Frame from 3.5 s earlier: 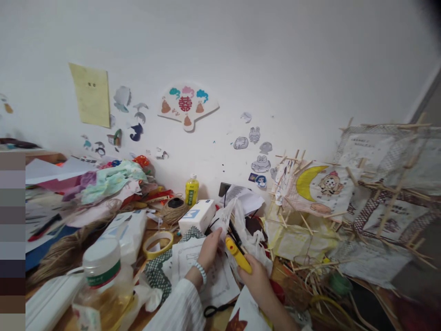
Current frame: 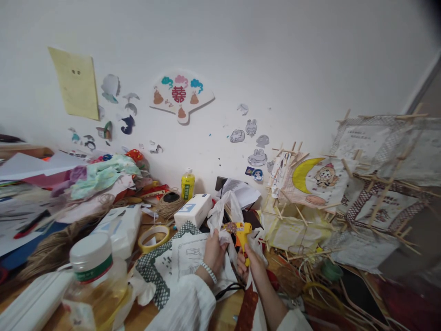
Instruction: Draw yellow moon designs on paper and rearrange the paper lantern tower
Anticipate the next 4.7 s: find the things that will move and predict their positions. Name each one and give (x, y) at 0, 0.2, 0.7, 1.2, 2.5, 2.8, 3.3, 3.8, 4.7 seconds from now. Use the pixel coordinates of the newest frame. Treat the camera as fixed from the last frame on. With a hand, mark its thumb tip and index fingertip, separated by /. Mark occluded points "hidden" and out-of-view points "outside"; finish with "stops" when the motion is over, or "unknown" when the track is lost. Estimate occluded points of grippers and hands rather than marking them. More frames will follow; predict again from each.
yellow hot glue gun: (243, 237) (243, 236) (241, 237) (251, 234) (253, 234) (251, 231) (241, 224) (232, 219) (232, 219)
white plastic bag: (229, 225) (228, 225) (228, 224) (228, 224) (226, 224) (223, 220) (221, 213) (225, 218) (236, 228)
white paper with red and yellow drawing: (251, 308) (251, 308) (251, 308) (251, 308) (251, 308) (251, 308) (251, 308) (251, 308) outside
left hand: (219, 226)/(221, 229) (219, 224)/(223, 228) (228, 224)/(228, 224) (226, 229)/(225, 227) (217, 226)/(217, 225) (219, 232)/(217, 224) (219, 229)/(218, 224) unknown
right hand: (246, 243)/(239, 254) (245, 244)/(241, 260) (239, 247)/(233, 258) (246, 242)/(245, 255) (243, 247)/(245, 248) (243, 244)/(243, 243) unknown

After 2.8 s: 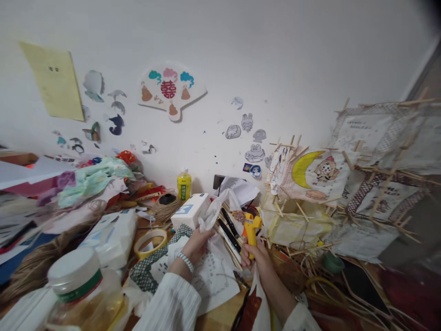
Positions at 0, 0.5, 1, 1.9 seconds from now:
yellow hot glue gun: (252, 229) (240, 223) (232, 217) (232, 217)
white plastic bag: (223, 219) (219, 212) (224, 217) (236, 228)
white paper with red and yellow drawing: (256, 306) (256, 306) (256, 306) outside

